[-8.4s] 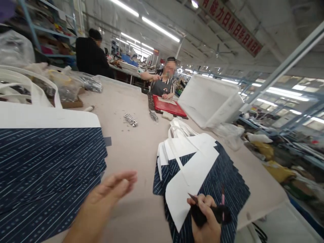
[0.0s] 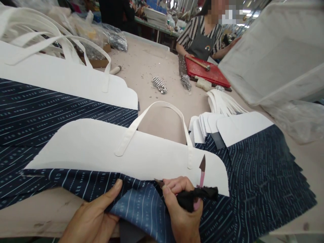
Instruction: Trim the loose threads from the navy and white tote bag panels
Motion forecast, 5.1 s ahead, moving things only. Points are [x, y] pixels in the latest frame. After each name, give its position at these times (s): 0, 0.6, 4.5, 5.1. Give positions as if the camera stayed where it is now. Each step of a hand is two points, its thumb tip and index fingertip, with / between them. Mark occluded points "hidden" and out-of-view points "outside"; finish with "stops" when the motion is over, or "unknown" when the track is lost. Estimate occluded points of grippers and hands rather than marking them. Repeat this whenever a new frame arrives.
black-wrapped thread snips: [187, 198] [182, 197] [197, 199] [201, 198]
navy and white tote bag panel: [132, 182] [130, 186] [54, 104] [54, 104]
navy and white tote bag panel: [263, 155] [263, 155] [143, 187] [143, 181]
left hand: [123, 181]/[122, 168] [113, 173]/[118, 168] [108, 184]/[102, 165] [144, 183]/[140, 169]
right hand: [167, 184]/[171, 199] [162, 184]/[165, 201] [174, 183]/[179, 196] [180, 184]/[185, 199]

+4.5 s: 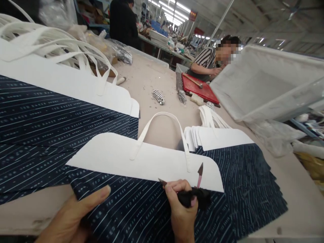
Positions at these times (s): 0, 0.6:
navy and white tote bag panel: [139, 189] [148, 180]
left hand: [112, 182]/[104, 166] [142, 184]/[137, 172]

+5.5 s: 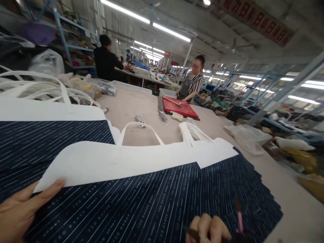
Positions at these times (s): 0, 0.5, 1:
navy and white tote bag panel: hidden [84, 242] [103, 219]

